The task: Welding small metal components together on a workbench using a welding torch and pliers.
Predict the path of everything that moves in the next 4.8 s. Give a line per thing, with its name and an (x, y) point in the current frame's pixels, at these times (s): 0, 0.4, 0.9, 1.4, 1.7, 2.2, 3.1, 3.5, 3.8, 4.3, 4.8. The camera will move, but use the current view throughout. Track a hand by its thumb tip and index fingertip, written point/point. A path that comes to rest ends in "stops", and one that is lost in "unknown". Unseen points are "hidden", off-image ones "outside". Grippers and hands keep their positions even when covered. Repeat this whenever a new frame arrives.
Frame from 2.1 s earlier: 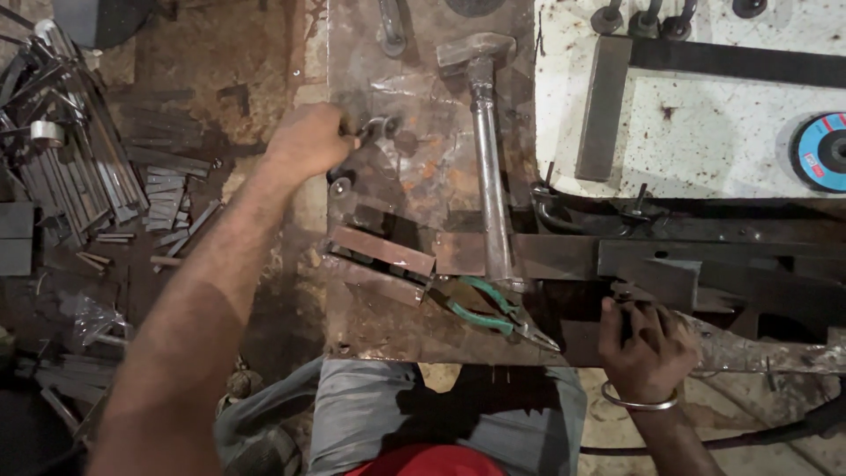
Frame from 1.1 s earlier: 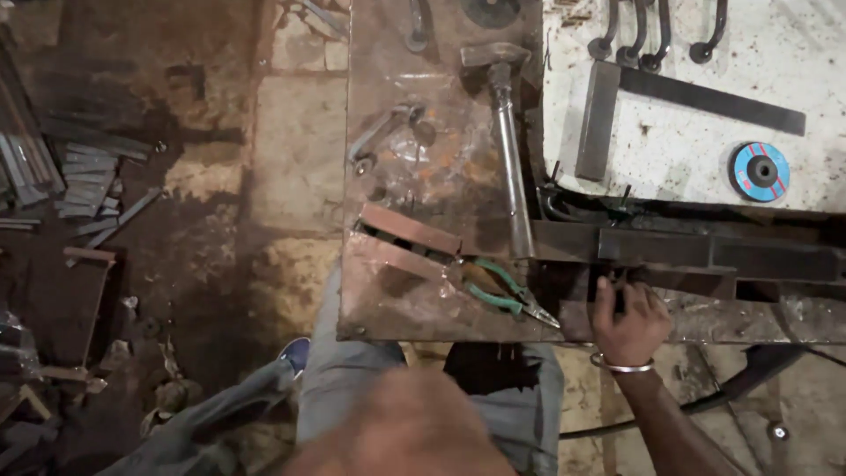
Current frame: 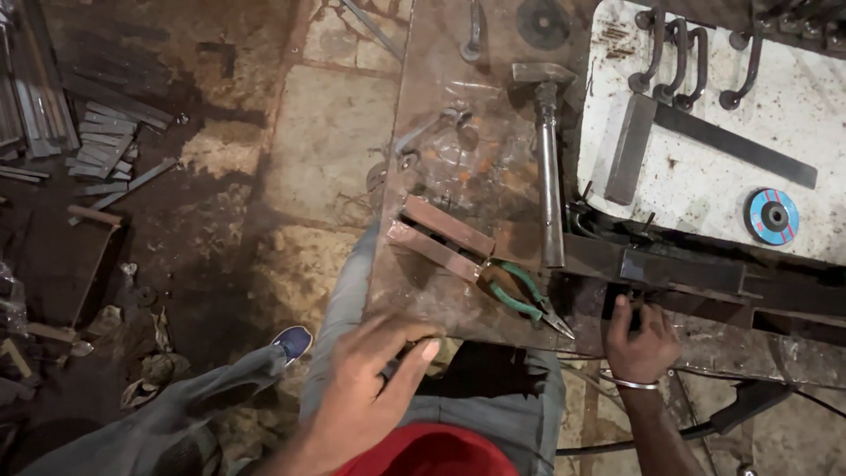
metal pull handle with round ends: (423, 131) (423, 131) (423, 131) (423, 131) (423, 131) (428, 142) (434, 113) (427, 118) (427, 118) (427, 118) (436, 113)
left hand: (432, 345)/(433, 329) (431, 345)/(429, 334) (435, 346)/(433, 334) (435, 336)/(431, 327) (385, 177)/(377, 173) (421, 138)/(416, 126) (426, 85)/(412, 85) (347, 132)/(350, 142) (330, 179)/(336, 187) (393, 113)/(382, 122) (433, 93)/(434, 91)

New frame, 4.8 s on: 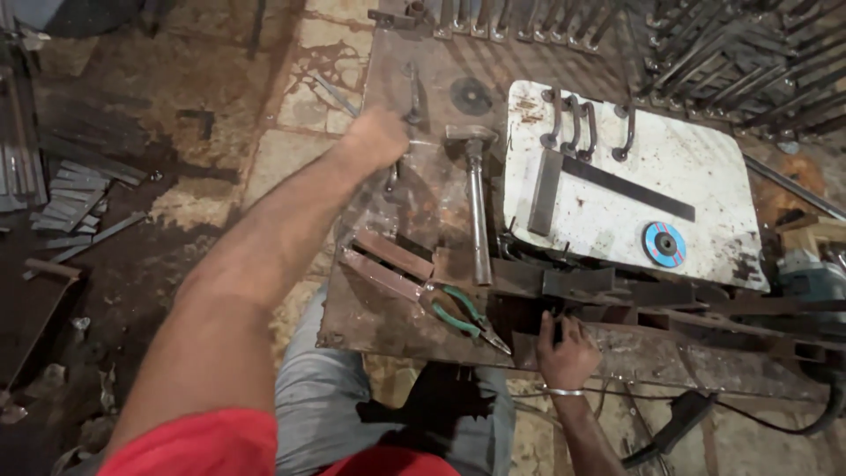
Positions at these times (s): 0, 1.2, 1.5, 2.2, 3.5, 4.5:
left hand: (391, 149)/(392, 147) (352, 112)/(347, 120) (353, 119)/(353, 134) (373, 118)/(358, 131) (372, 123)/(353, 134) (398, 173)/(382, 174)

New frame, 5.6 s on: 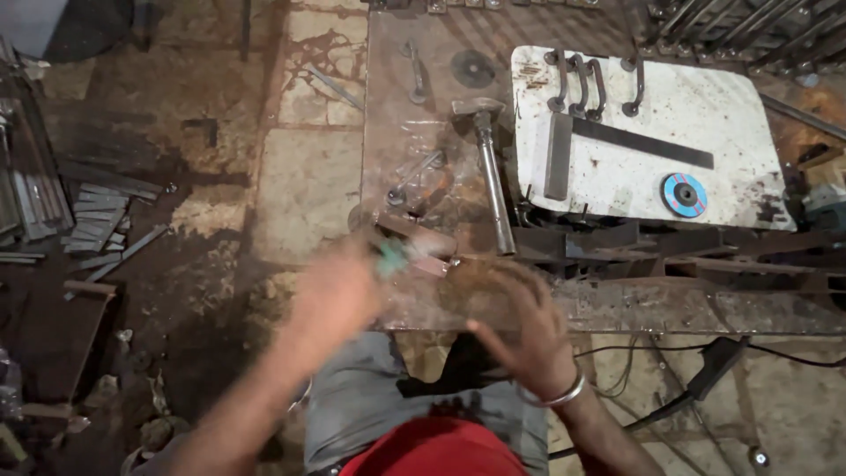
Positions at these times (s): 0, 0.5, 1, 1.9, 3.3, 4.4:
green-handled needle-nose pliers: (390, 257) (383, 171) hidden hidden (399, 183) (375, 122)
left hand: (380, 279)/(365, 267) (367, 177)/(364, 170) (375, 153)/(371, 142) (368, 164)/(369, 154) (391, 174)/(389, 153) (404, 169)/(387, 155)
right hand: (471, 321)/(492, 276) (492, 364)/(514, 331) (480, 377)/(496, 343) (488, 389)/(493, 364) (482, 396)/(482, 373) (468, 391)/(475, 370)

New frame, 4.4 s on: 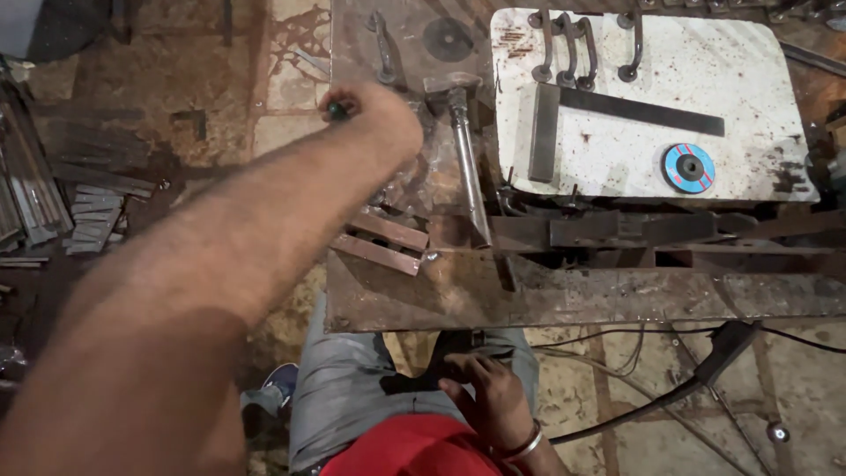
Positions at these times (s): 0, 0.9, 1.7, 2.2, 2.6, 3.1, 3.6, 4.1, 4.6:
metal pull handle with round ends: hidden (385, 187) (410, 305) (419, 295) (397, 302) (403, 303) (399, 271) (395, 240) (385, 235)
green-handled needle-nose pliers: (338, 110) (341, 248) (372, 336) (374, 336) (384, 343) (394, 343) (360, 323) (315, 303) (388, 330)
left hand: (365, 156)/(347, 143) (346, 269)/(358, 248) (370, 363)/(390, 328) (374, 368)/(391, 334) (380, 357)/(398, 346) (396, 353)/(411, 361) (365, 341)/(389, 345) (327, 315)/(339, 324) (397, 347)/(392, 365)
right hand: (443, 382)/(450, 360) (462, 368)/(468, 342) (415, 337)/(419, 239) (428, 300)/(435, 226) (439, 306)/(439, 274) (410, 280)/(422, 278) (383, 260)/(377, 227) (431, 259)/(441, 230) (373, 240)/(376, 214)

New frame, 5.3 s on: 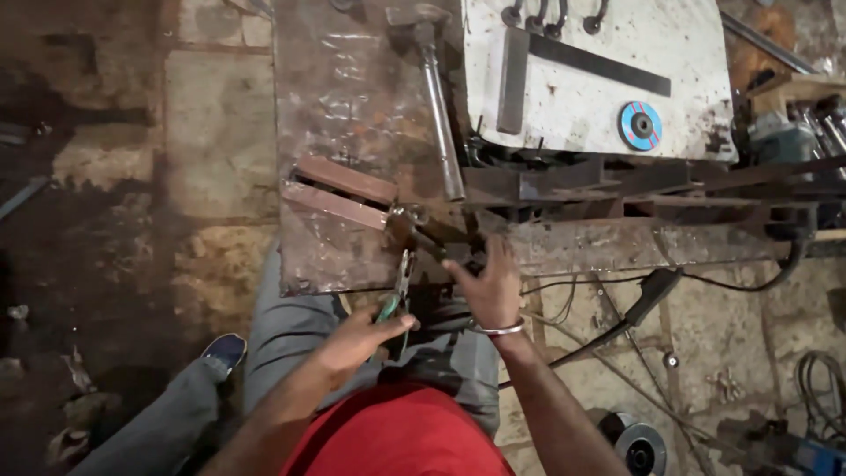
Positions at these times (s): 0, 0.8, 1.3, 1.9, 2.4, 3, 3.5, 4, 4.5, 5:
metal pull handle with round ends: (434, 238) (435, 247) (441, 245) (437, 243) (436, 249) (440, 251) (443, 253) (440, 250) (437, 246) (478, 264)
green-handled needle-nose pliers: (397, 300) (383, 291) (378, 271) (377, 269) (376, 275) (372, 273) (372, 271) (370, 272) (369, 276) (407, 300)
left hand: (409, 316)/(409, 324) (390, 302)/(386, 310) (386, 294)/(359, 304) (384, 288)/(366, 295) (381, 291)/(362, 289) (371, 291)/(355, 288) (368, 290)/(357, 286) (366, 294)/(350, 289) (366, 297)/(354, 284) (413, 312)/(400, 307)
right hand: (450, 260)/(484, 233) (459, 265)/(474, 235) (463, 263)/(468, 244) (463, 279)/(481, 235) (511, 315)/(546, 282) (459, 278)/(477, 241) (464, 279)/(483, 245) (480, 286)/(509, 248) (645, 320)/(671, 318) (648, 299)/(673, 301)

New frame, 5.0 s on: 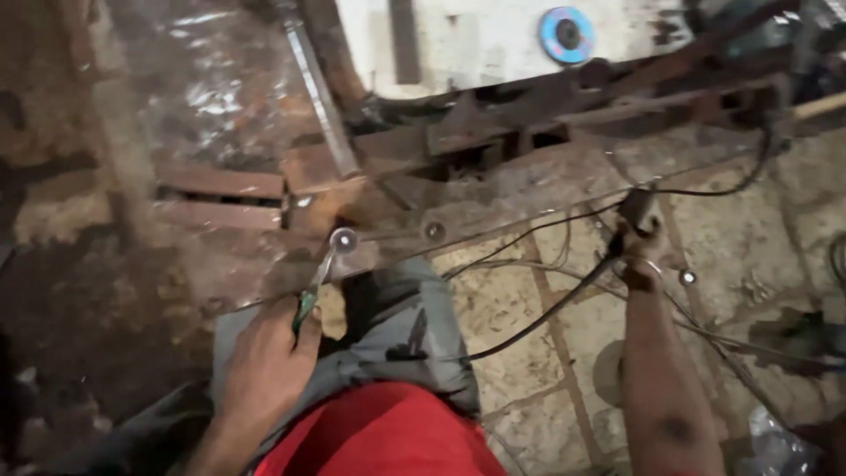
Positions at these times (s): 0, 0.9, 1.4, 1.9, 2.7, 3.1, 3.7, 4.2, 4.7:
metal pull handle with round ends: (389, 235) (488, 202) stops
green-handled needle-nose pliers: (311, 295) (418, 245) stops
black welding torch: (632, 219) (678, 399) (627, 347) (612, 328) (617, 323) (621, 328) (617, 325) (631, 324) (624, 327)
left hand: (317, 308)/(307, 304) (425, 262)/(405, 237) (419, 265)/(404, 250) (418, 266)/(402, 259) (419, 258)/(403, 247) (416, 262)/(398, 259) (416, 267)/(397, 261) (417, 261)/(399, 257) (417, 262)/(401, 253)
right hand: (619, 218)/(646, 214) (641, 392)/(613, 380) (577, 360)/(572, 378) (566, 343)/(564, 365) (573, 343)/(557, 343) (576, 345)/(560, 352) (571, 342)/(556, 352) (581, 343)/(561, 341) (576, 346)/(562, 359)

